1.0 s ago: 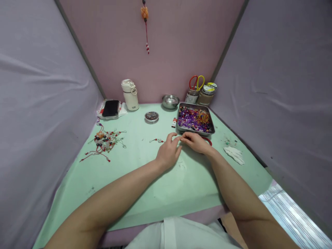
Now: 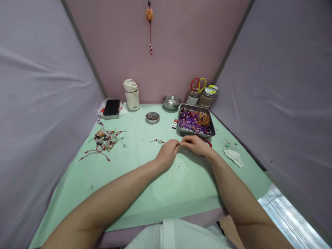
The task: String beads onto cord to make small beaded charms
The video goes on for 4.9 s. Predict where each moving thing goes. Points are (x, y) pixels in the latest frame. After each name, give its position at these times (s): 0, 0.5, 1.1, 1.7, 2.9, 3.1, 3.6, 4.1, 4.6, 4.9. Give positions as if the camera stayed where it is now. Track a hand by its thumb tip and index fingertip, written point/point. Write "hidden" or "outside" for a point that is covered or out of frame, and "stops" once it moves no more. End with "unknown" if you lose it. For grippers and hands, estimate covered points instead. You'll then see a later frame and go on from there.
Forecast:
thin cord with beads: (160, 142) (161, 141) (160, 140) (160, 141) (169, 139) stops
left hand: (178, 146)/(181, 147) (178, 143)/(180, 146) (176, 143)/(179, 145) (175, 143)/(178, 146) (174, 138)/(175, 140) stops
right hand: (180, 143)/(183, 147) (180, 141)/(182, 145) (193, 123)/(191, 125) (185, 125)/(185, 127) (178, 137)/(178, 136) stops

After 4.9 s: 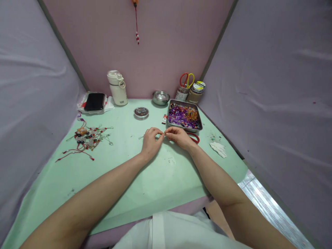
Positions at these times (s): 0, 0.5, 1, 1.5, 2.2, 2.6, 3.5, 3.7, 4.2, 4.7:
left hand: (162, 134)/(164, 135) (163, 135)/(163, 132) (164, 134)/(164, 134) (163, 134)/(163, 135) (163, 133)/(163, 135) (163, 134)/(163, 135) (157, 135)/(161, 132) (157, 133)/(163, 128) (163, 134)/(164, 133) (162, 134)/(164, 135)
right hand: (165, 134)/(165, 133) (165, 133)/(165, 133) (165, 133)/(164, 135) (164, 134)/(164, 135) (166, 133)/(166, 133) (165, 134)/(165, 134) (170, 129)/(169, 131) (169, 130)/(168, 132) (167, 133)/(167, 135) (172, 129)/(171, 129)

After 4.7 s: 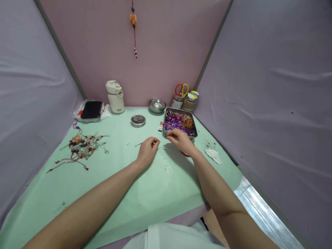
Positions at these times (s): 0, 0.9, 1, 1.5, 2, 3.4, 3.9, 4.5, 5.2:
tiny bead: hidden hidden hidden (172, 127) (163, 139) (162, 142) (162, 142) (162, 143) hidden
right hand: (168, 137)/(167, 137) (174, 129)/(173, 130) (174, 129)/(173, 130) (174, 127)/(172, 127) (165, 140)/(165, 138) (163, 142)/(163, 140) (162, 143)/(162, 141) (162, 144)/(162, 138) (163, 142)/(163, 145)

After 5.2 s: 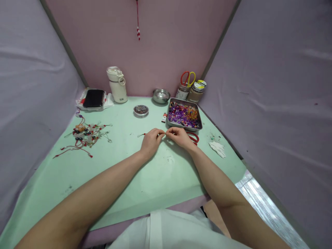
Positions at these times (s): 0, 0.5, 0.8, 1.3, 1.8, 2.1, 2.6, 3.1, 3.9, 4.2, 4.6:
left hand: (164, 134)/(165, 135) (155, 130)/(162, 127) (157, 129)/(162, 127) (159, 134)/(160, 136) (161, 133)/(161, 134) (164, 134)/(163, 135) (163, 131)/(163, 130) (163, 130)/(162, 131) (162, 135)/(163, 136) (163, 131)/(163, 132) (165, 132)/(164, 133)
right hand: (166, 133)/(166, 136) (172, 126)/(171, 129) (172, 125)/(172, 128) (173, 125)/(172, 127) (168, 130)/(165, 129) (166, 131)/(163, 132) (164, 130)/(163, 130) (163, 130)/(163, 131) (164, 131)/(163, 132) stops

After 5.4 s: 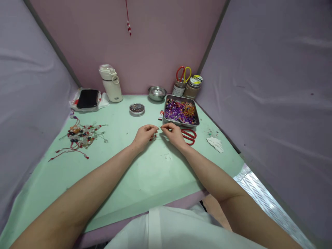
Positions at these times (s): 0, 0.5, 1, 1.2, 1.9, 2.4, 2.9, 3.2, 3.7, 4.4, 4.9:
right hand: (163, 128)/(161, 128) (160, 128)/(160, 129) (161, 129)/(160, 129) (161, 129)/(161, 129) (161, 131)/(161, 136) (162, 127)/(163, 127) (162, 127)/(163, 127) (162, 129)/(163, 126) (159, 130)/(161, 126) (160, 129)/(163, 130) (160, 132)/(164, 131)

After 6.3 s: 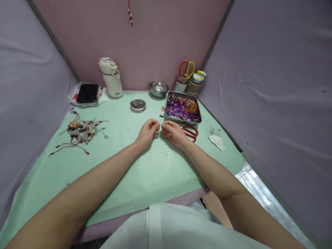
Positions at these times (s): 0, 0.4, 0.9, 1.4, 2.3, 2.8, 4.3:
left hand: (160, 123)/(158, 125) (158, 123)/(157, 125) (159, 124)/(157, 123) (162, 127)/(157, 121) (159, 129)/(156, 120) stops

